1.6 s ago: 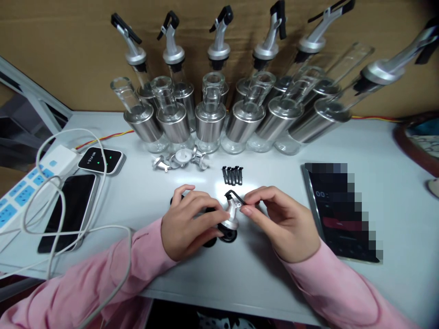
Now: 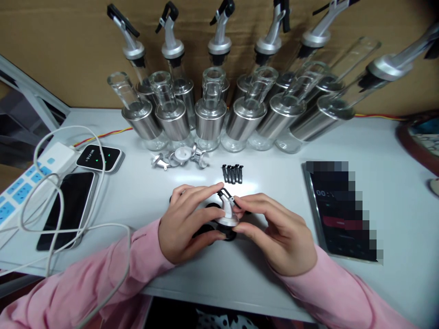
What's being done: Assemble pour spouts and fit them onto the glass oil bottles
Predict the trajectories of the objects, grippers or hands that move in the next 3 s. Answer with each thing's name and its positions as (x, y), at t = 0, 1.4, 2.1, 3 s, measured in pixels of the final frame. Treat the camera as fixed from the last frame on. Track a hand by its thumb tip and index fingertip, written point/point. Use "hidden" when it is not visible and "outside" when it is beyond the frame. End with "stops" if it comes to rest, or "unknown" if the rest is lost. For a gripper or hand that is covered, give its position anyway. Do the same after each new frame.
silver pour spout with black stopper: (228, 213) (227, 223) (254, 227) (285, 98)
black spout lever: (227, 194) (215, 207) (243, 207) (288, 75)
glass oil bottle with steel sleeve: (281, 114) (281, 114) (281, 114) (274, 127)
left hand: (220, 230)/(223, 216) (211, 214)/(209, 203) (216, 233)/(190, 250) (213, 234)/(196, 253)
right hand: (236, 223)/(231, 203) (229, 234)/(223, 204) (249, 242)/(253, 212) (282, 110)/(288, 94)

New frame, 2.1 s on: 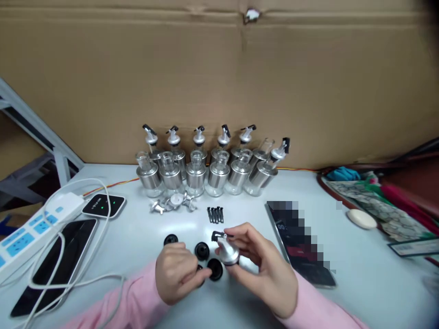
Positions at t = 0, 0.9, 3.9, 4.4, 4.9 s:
silver pour spout with black stopper: (228, 250) (237, 167) (231, 202) (228, 199) (232, 204)
black spout lever: (220, 236) (236, 156) (236, 183) (229, 185) (234, 188)
glass oil bottle with steel sleeve: (238, 175) (236, 182) (219, 268) stops
left hand: (204, 263)/(184, 281) (202, 266)/(189, 286) (217, 316)/(211, 273) (220, 313)/(211, 269) (216, 315)/(209, 271)
right hand: (226, 263)/(226, 239) (237, 173)/(239, 164) (240, 194)/(227, 190) (239, 193)/(228, 176) (237, 204)/(235, 184)

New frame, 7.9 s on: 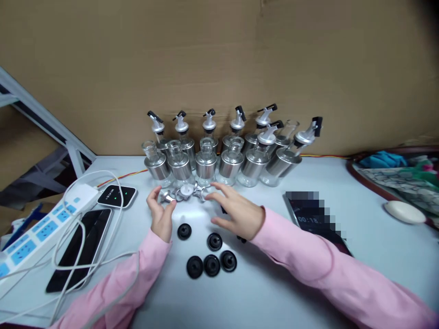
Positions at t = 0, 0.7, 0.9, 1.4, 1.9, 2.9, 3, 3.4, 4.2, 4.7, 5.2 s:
silver spout body: (201, 194) (205, 191) (204, 192) (207, 197) (214, 224) (217, 239) (219, 235) (214, 234) (217, 235) (223, 237) (223, 238)
silver spout body: (167, 196) (188, 212) (187, 206) (188, 205) (195, 207) stops
left hand: (174, 201)/(159, 189) (188, 216)/(186, 194) (190, 210)/(184, 187) (188, 204)/(184, 189) (209, 234)/(210, 229) (207, 242)/(214, 239) (213, 246)/(216, 237) (213, 246)/(210, 238) (214, 245)/(214, 238) (218, 248)/(219, 237) (218, 250)/(220, 240)
right hand: (214, 216)/(208, 199) (209, 195)/(204, 190) (209, 199)/(202, 194) (212, 200)/(211, 201) (223, 228)/(228, 233) (223, 242)/(220, 239) (226, 238)/(222, 237) (235, 238)/(227, 222) (238, 229)/(236, 229) (238, 227)/(231, 221) (238, 227)/(234, 228)

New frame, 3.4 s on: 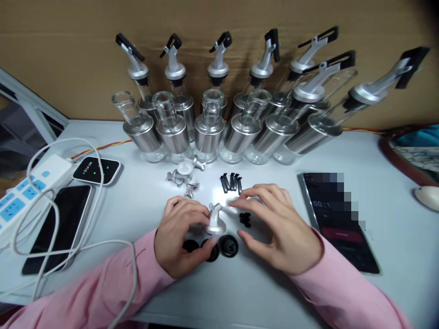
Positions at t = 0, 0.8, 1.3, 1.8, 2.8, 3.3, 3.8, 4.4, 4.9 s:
silver spout body: (215, 222) (219, 223) (225, 224) (225, 226) (225, 230) (236, 221) (250, 214) (247, 209) (243, 229)
small black spout tip cap: (243, 217) (241, 215) (241, 211) (239, 213) (235, 215) (254, 211) (271, 206) hidden hidden
black ribbed stopper: (211, 251) (211, 251) (211, 251) (211, 251) (211, 251) (211, 251) (210, 250) (217, 231) (217, 233)
left hand: (213, 234)/(210, 227) (214, 233)/(214, 227) (218, 236)/(220, 225) (219, 239)/(221, 228) (213, 243)/(227, 230) (215, 245)/(223, 214) (208, 247)/(214, 248) (214, 241)/(214, 233) (217, 242)/(219, 235)
right hand: (239, 225)/(231, 207) (243, 213)/(240, 212) (245, 214)/(238, 207) (245, 215)/(241, 217) (242, 220)/(236, 223) (249, 217)/(254, 207) (264, 208)/(260, 203) (265, 212)/(257, 221) (258, 222)/(249, 230)

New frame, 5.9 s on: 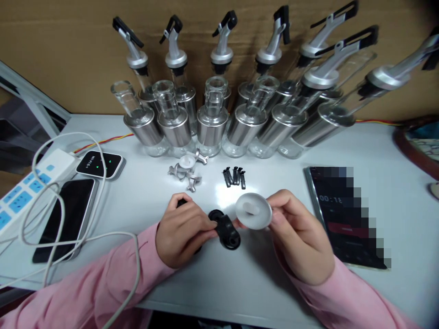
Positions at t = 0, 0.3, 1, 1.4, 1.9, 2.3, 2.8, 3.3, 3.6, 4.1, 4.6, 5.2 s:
silver spout body: (253, 211) (246, 207) (239, 215) (230, 214) (227, 216) (226, 221) (227, 225) (227, 222) (226, 219) (226, 216) (222, 215) (222, 224)
small black spout tip cap: hidden (269, 201) (260, 211) (247, 201) (239, 201) (239, 206) (236, 207) (238, 206) (239, 206) hidden hidden (214, 212)
black ribbed stopper: (225, 228) (222, 223) (223, 224) (221, 226) (221, 232) (221, 237) (222, 240) (224, 237) (219, 234) (223, 231) (223, 231) (224, 241)
left hand: (213, 229)/(214, 230) (208, 223)/(211, 229) (211, 224)/(213, 227) (210, 233)/(219, 208) (214, 236)/(222, 212) (216, 238)/(222, 218) (217, 240)/(222, 223) (216, 238)/(222, 220) (211, 237)/(226, 215) (221, 238)/(224, 212) (225, 244)/(224, 211) (215, 250)/(217, 227)
right hand: (271, 209)/(260, 213) (261, 203)/(263, 199) (250, 215)/(256, 210) (239, 234)/(240, 198) (232, 242)/(225, 210) (232, 239)/(232, 230) (232, 239)/(233, 237) (232, 241)/(230, 230) (237, 231)/(231, 228) (229, 238)/(226, 221) (234, 238)/(225, 218) (236, 248)/(228, 227)

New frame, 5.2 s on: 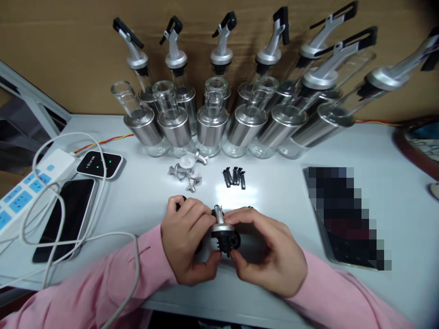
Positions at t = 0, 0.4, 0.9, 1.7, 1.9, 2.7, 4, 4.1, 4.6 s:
silver spout body: (222, 224) (220, 230) (220, 236) (220, 219) (218, 219) (212, 221) (210, 226) stops
small black spout tip cap: (214, 212) hidden hidden (211, 202) (209, 201) (206, 202) (212, 208) (211, 208) (208, 206)
black ribbed stopper: (224, 241) (221, 246) (222, 251) (224, 239) (219, 235) (213, 236) (207, 240) stops
black spout lever: (243, 179) (243, 179) (243, 179) (243, 179) (243, 179) (252, 192) (249, 198) stops
left hand: (215, 250)/(217, 227) (211, 254)/(211, 237) (214, 253)/(212, 241) (217, 240)/(228, 221) (217, 240)/(225, 223) (209, 235)/(221, 228) (202, 237)/(215, 233) (203, 237)/(215, 232) (206, 238)/(214, 232)
right hand: (236, 248)/(228, 227) (233, 251)/(229, 241) (233, 256)/(232, 245) (233, 237)/(223, 224) (249, 206)/(241, 193) (259, 197)/(261, 197) (260, 206)/(248, 206) (258, 207)/(247, 207) (262, 205)/(252, 208)

